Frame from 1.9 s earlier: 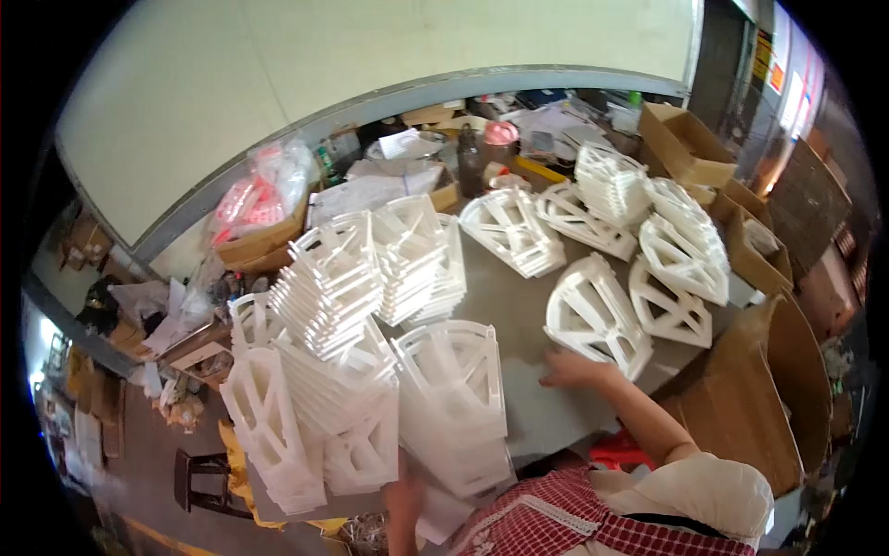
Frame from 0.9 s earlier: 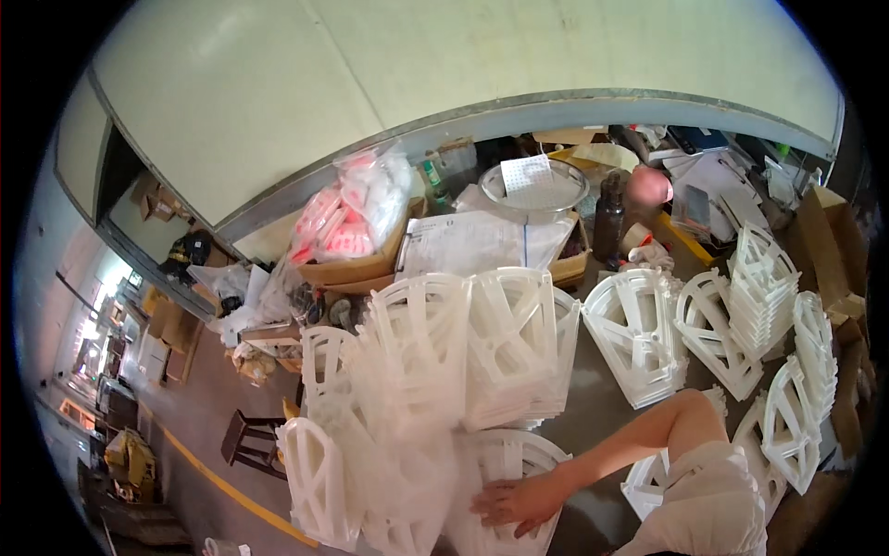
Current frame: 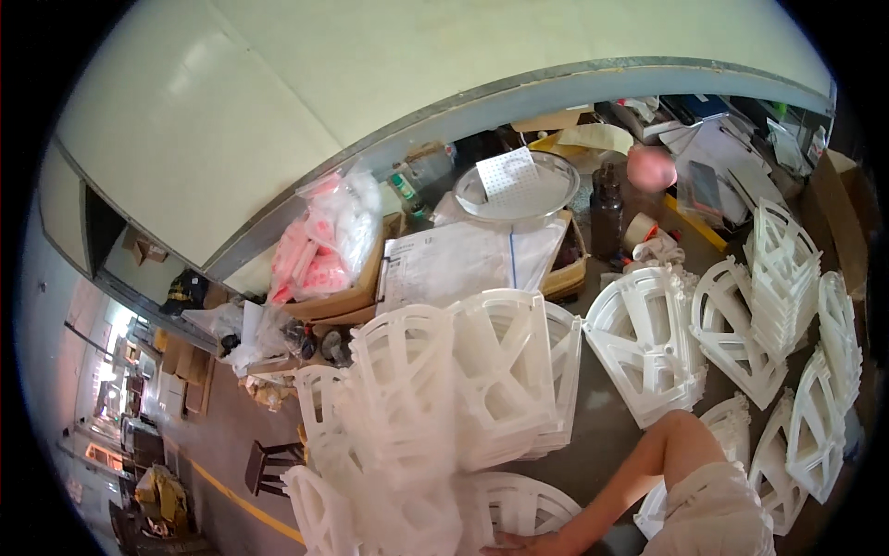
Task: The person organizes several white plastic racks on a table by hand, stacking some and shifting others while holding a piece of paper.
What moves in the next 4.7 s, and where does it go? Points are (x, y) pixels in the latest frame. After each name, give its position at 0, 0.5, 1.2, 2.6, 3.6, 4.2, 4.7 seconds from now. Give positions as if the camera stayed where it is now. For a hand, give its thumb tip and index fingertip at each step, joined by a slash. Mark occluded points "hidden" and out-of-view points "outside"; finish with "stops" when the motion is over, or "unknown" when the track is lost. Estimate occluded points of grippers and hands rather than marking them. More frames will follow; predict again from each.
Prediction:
left hand: (391, 536)/(380, 515) (432, 552)/(421, 534) outside outside outside outside outside
right hand: outside outside outside outside outside outside (535, 519)/(538, 512)

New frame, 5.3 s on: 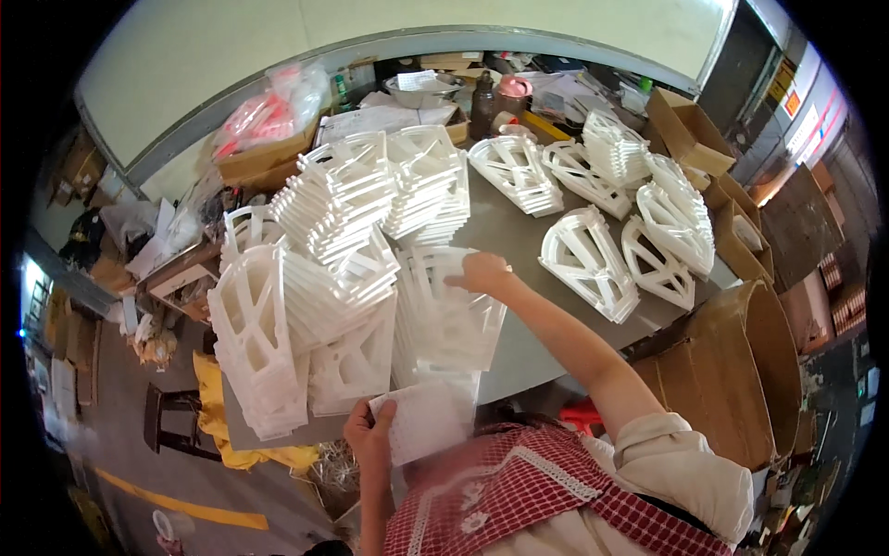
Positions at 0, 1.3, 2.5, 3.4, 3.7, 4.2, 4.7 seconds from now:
white sheet of small stickers: (422, 420) (431, 417) (417, 423) (390, 434) (395, 427) (395, 435) (406, 426)
white fan-shaped plastic rack: (453, 299) (542, 345) stops
white fan-shaped plastic rack: hidden (451, 301) (451, 301) (455, 299) (454, 307) (532, 277) (598, 307)
left hand: (390, 402)/(387, 407) (403, 402)/(397, 404) (382, 406)/(381, 407) (357, 431)/(356, 434) (362, 417)/(364, 416) (363, 426)/(364, 423) (375, 413)/(373, 414)
right hand: (448, 282)/(471, 279) (448, 387)/(444, 374) (421, 391)/(417, 380) (464, 275)/(474, 266) (461, 282)/(472, 264) (531, 266)/(530, 248) (600, 297)/(596, 267)

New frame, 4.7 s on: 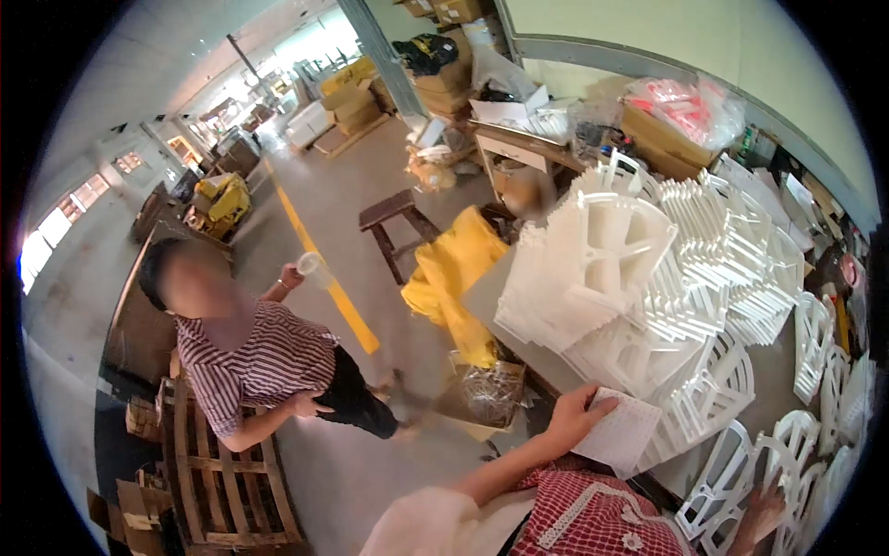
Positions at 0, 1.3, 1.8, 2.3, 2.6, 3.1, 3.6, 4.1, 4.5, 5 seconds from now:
white sheet of small stickers: (618, 431) (600, 429) (607, 435) (607, 436) (621, 441) (617, 438) (632, 440) stops
white fan-shaped plastic rack: (756, 500) (720, 480) (721, 479) (721, 479) (723, 476) (735, 470) stops
left hand: (616, 401)/(609, 398) (593, 400)/(590, 398) (602, 405)/(600, 402) (604, 407)/(603, 401) (619, 413)/(617, 408) (613, 412)/(611, 408) (628, 411)/(622, 398) (634, 409)/(627, 401) (630, 414)/(625, 407) (631, 411)/(625, 399)
right hand: (764, 495)/(785, 472) (719, 470)/(737, 460) (692, 461)/(710, 455) (671, 496)/(678, 484) (668, 498)/(674, 486) (692, 476)/(701, 470) (656, 424)/(663, 415) (668, 426)/(675, 419) stops

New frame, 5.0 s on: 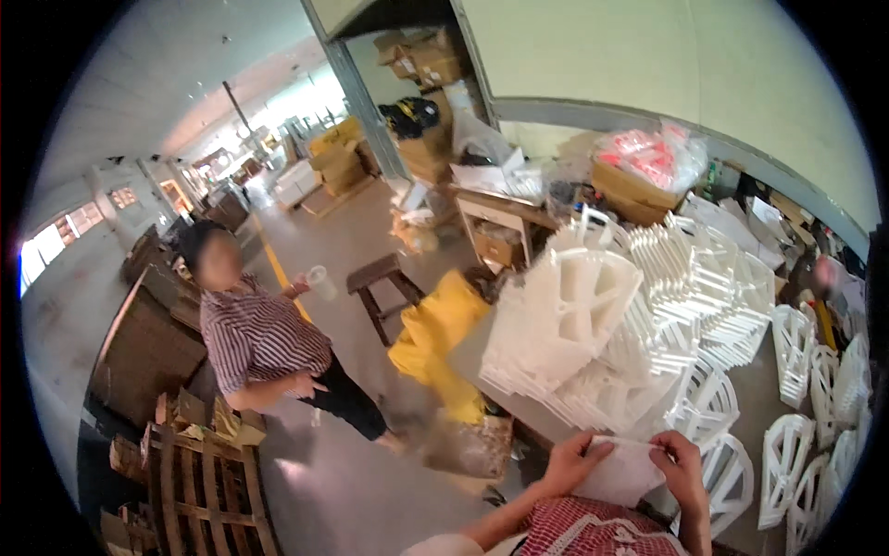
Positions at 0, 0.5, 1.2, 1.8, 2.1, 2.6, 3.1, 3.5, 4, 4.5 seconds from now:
white sheet of small stickers: (620, 470) (615, 461) (570, 458) (558, 443) (545, 431) (518, 413) (433, 391) (563, 439) (393, 339) (556, 437)
white fan-shaped plastic rack: (700, 406) (700, 406) (700, 406) (702, 404) (686, 413) (697, 406) (747, 426) (747, 448) (745, 452) (725, 472)
left hand: (610, 445)/(604, 435) (592, 435)/(588, 435) (552, 430)/(553, 424) (534, 420)/(536, 418) (518, 414)/(516, 417) (490, 400)/(491, 397) (428, 388)/(440, 382) (555, 405)/(569, 405) (402, 341)/(417, 333) (545, 413)/(546, 413)
right hand: (653, 456)/(656, 445) (647, 443)/(651, 431) (712, 390)/(713, 389) (712, 386)/(728, 380) (699, 391)/(717, 385) (718, 399)/(729, 390) (746, 431)/(749, 425) (753, 449)/(757, 440) (751, 457)/(756, 446) (729, 477)/(744, 457)

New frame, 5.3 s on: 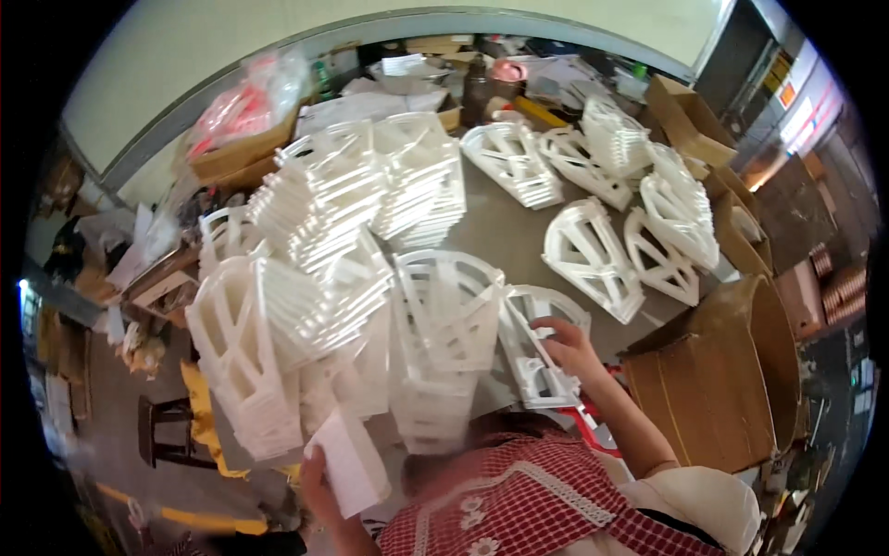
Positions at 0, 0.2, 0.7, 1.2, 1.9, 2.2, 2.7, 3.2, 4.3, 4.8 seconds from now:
white sheet of small stickers: (349, 461) (350, 460) (358, 453) (363, 458) (174, 535) (233, 532) (220, 513) outside (350, 459) (336, 473)
white fan-shaped plastic rack: (535, 347) (561, 330) (556, 342) (559, 345) (533, 369) stops
left hand: (314, 450)/(327, 437) (318, 451)/(329, 436) (322, 447)/(331, 433) (327, 455)/(335, 442) (174, 547)/(174, 536) (225, 549)/(223, 534) (212, 535)/(208, 531) outside (327, 463)/(318, 455) (309, 488)/(305, 485)
right hand: (540, 346)/(533, 329) (551, 334)/(547, 320) (554, 341)/(562, 317) (542, 345)/(549, 321) (538, 399)/(525, 388) (548, 387)/(537, 374) (515, 365)/(508, 359) (511, 335)/(504, 330) (443, 383)/(425, 361) (353, 433)/(321, 411)

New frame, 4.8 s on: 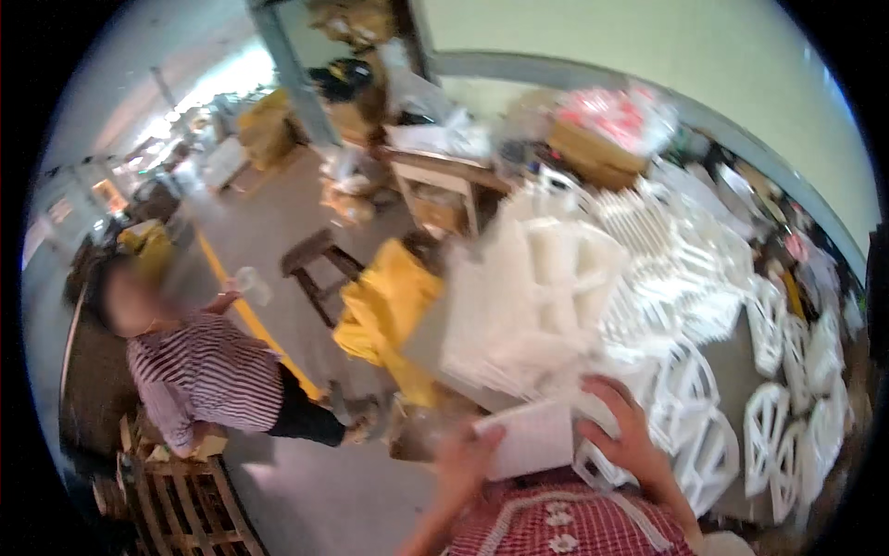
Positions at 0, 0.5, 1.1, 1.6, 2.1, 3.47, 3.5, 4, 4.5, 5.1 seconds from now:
white sheet of small stickers: (528, 438) (529, 449) (537, 469) (548, 472) (532, 474) (531, 478) (533, 479) (528, 479) (480, 467) (484, 469)
left hand: (494, 432)/(487, 427) (493, 437)/(488, 435) (508, 446)/(509, 436) (529, 448)/(521, 446) (517, 453)/(508, 444) (508, 456)/(503, 452) (509, 458)/(503, 454) (509, 454)/(503, 451) (457, 448)/(458, 438) (460, 451)/(462, 441)
right hand: (586, 421)/(586, 389) (567, 429)/(569, 408) (581, 443)/(582, 427) (576, 450)/(579, 437) (553, 449)/(554, 437) (548, 453)/(554, 441) (549, 454)/(555, 442) (549, 454)/(554, 444) (678, 379)/(677, 377) (683, 359)/(687, 361)

